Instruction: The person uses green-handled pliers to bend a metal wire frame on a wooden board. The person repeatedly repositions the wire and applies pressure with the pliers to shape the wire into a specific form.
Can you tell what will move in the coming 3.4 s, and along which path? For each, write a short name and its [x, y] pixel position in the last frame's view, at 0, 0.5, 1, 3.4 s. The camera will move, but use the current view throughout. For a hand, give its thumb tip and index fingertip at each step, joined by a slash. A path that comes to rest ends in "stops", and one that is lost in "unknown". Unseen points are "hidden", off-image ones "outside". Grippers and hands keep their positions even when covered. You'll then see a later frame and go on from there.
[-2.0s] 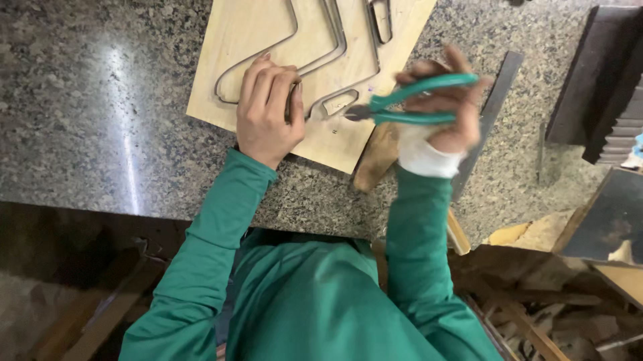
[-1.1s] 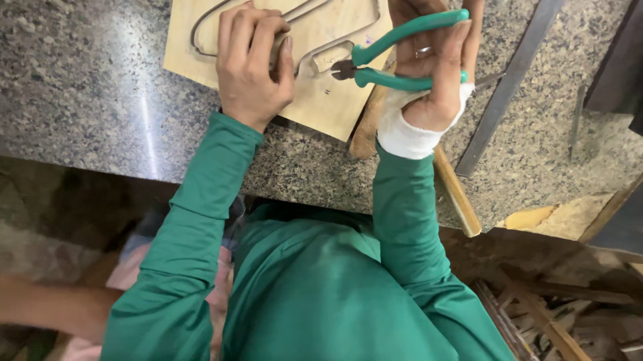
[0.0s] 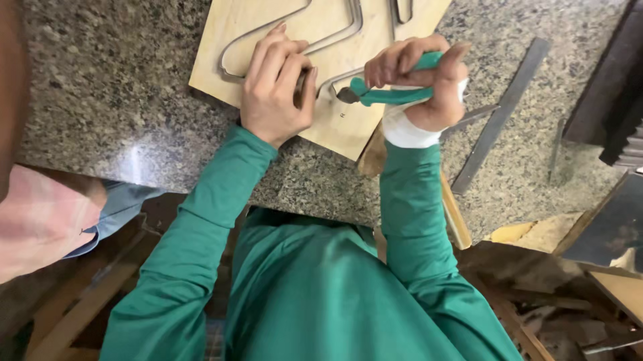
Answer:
green-handled pliers: [390, 88] [441, 140] [442, 156] [426, 53]
left hand: [311, 67]/[307, 62] [318, 90]/[316, 66] [342, 106]/[343, 81] [334, 101]/[323, 50]
right hand: [466, 55]/[409, 66] [534, 145]/[501, 102] [465, 159]/[502, 119] [485, 34]/[498, 7]

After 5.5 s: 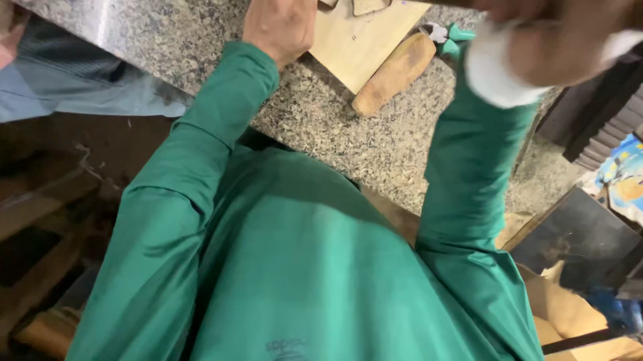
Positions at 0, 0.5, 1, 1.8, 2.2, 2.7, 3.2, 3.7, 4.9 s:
wooden-handled hammer: [563, 14] [577, 79] [435, 138] [423, 115] [424, 114] [438, 134] [429, 161] [419, 161] [434, 177]
wooden board with metal frame: [354, 30] [354, 30] [354, 30] [354, 30] [354, 30] [354, 30] [354, 30] [354, 30] outside
right hand: [406, 19]/[406, 27] [530, 50]/[526, 73] [412, 148]/[426, 151] [401, 133]/[416, 134] [403, 129]/[418, 131] [416, 151]/[439, 134] [412, 184]/[434, 162] [404, 186]/[427, 169] [418, 198]/[441, 185]

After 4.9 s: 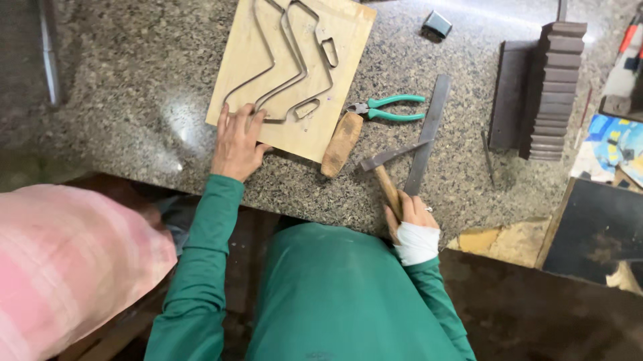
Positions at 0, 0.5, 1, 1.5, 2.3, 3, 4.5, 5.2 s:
green-handled pliers: [385, 108] [385, 108] [385, 108] [385, 108] [385, 108] [385, 108] [381, 97] [380, 53]
wooden-handled hammer: [387, 185] [400, 170] [403, 162] [404, 161] [396, 157] [395, 156] [387, 161] [387, 161]
wooden board with metal frame: [291, 72] [250, 82] [248, 75] [248, 75] [244, 83] [249, 83] [271, 74] [269, 75]
left hand: [270, 148]/[263, 112] [278, 161]/[264, 132] [275, 148]/[262, 122] [282, 124]/[272, 102] [228, 130]/[212, 112] [215, 137]/[198, 120] [267, 156]/[256, 128] [256, 139]/[238, 119]
right hand: [388, 208]/[400, 191] [405, 186]/[416, 170] [399, 166]/[410, 148] [401, 164]/[412, 147] [394, 162]/[404, 147] [393, 161]/[402, 145] [394, 123]/[396, 92] [374, 57]/[392, 40]

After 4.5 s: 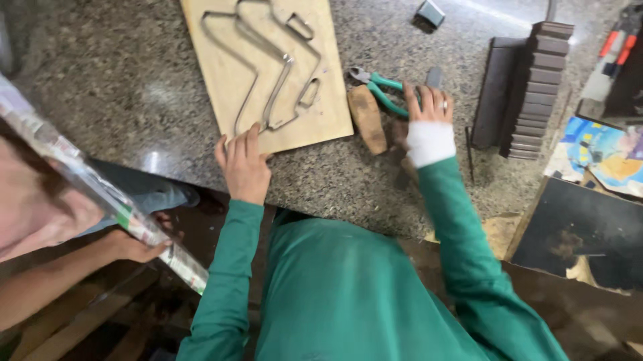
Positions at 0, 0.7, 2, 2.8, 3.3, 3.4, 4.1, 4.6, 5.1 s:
green-handled pliers: [385, 90] [373, 38] [259, 59] [254, 58] [237, 52] [237, 52] [225, 48] [209, 39] [224, 51]
wooden board with metal frame: [269, 62] [263, 61] [247, 68] stops
left hand: [266, 153]/[256, 125] [257, 137]/[237, 116] [268, 109]/[251, 88] [272, 106]/[247, 84] [269, 105]/[247, 83] [268, 105]/[246, 83] [270, 106]/[248, 85] [269, 106]/[246, 86] [271, 106]/[242, 91]
right hand: [400, 119]/[406, 89] [383, 49]/[403, 31] [327, 64]/[327, 39] [316, 53]/[304, 49] [302, 61]/[292, 61] [304, 63]/[293, 61] [293, 38]/[287, 57] [253, 19]/[258, 43] [231, 17]/[238, 42]

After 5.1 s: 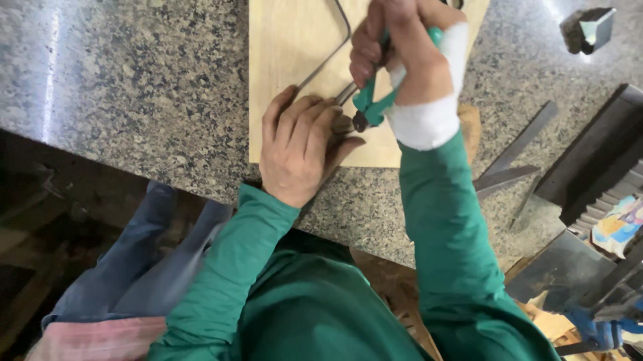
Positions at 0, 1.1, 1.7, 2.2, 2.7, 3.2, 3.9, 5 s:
green-handled pliers: [377, 92] [432, 119] [412, 106] [405, 106] [384, 97] [370, 83] [448, 157] [418, 138]
left hand: [360, 137]/[333, 106] [357, 133]/[335, 105] [357, 129]/[335, 101] [355, 129]/[335, 100] [357, 126]/[337, 99] [358, 132]/[335, 112] [356, 140]/[333, 111] [341, 135]/[343, 111]
right hand: [401, 3]/[381, 46] [499, 104]/[470, 68] [480, 85]/[436, 66] [473, 87]/[430, 70] [428, 5]/[399, 58] outside/[377, 37] [510, 132]/[480, 95] [480, 158]/[479, 112]

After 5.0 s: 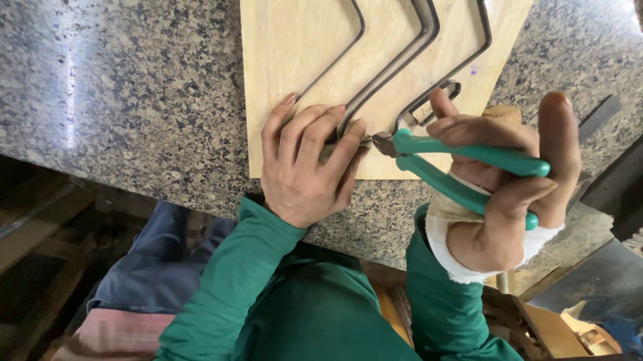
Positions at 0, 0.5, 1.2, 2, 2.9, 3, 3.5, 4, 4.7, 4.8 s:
green-handled pliers: [452, 165] [429, 192] [449, 167] [449, 171] [458, 173] [458, 168] [448, 154] [427, 126] [397, 94] [397, 88]
left hand: [356, 148]/[358, 122] [353, 145]/[359, 120] [349, 149]/[356, 121] [345, 160]/[372, 126] [353, 151]/[365, 120] [352, 150]/[364, 118] [352, 145]/[361, 116] [350, 144]/[357, 123] [358, 160]/[360, 143] [359, 162]/[361, 145]
right hand: [538, 200]/[540, 136] [531, 254]/[475, 210] [535, 194]/[575, 119] [561, 218]/[532, 160] [569, 196]/[576, 139] [562, 193]/[558, 140] [555, 174]/[500, 145] [530, 64]/[458, 103] outside/[400, 26] outside/[393, 19]

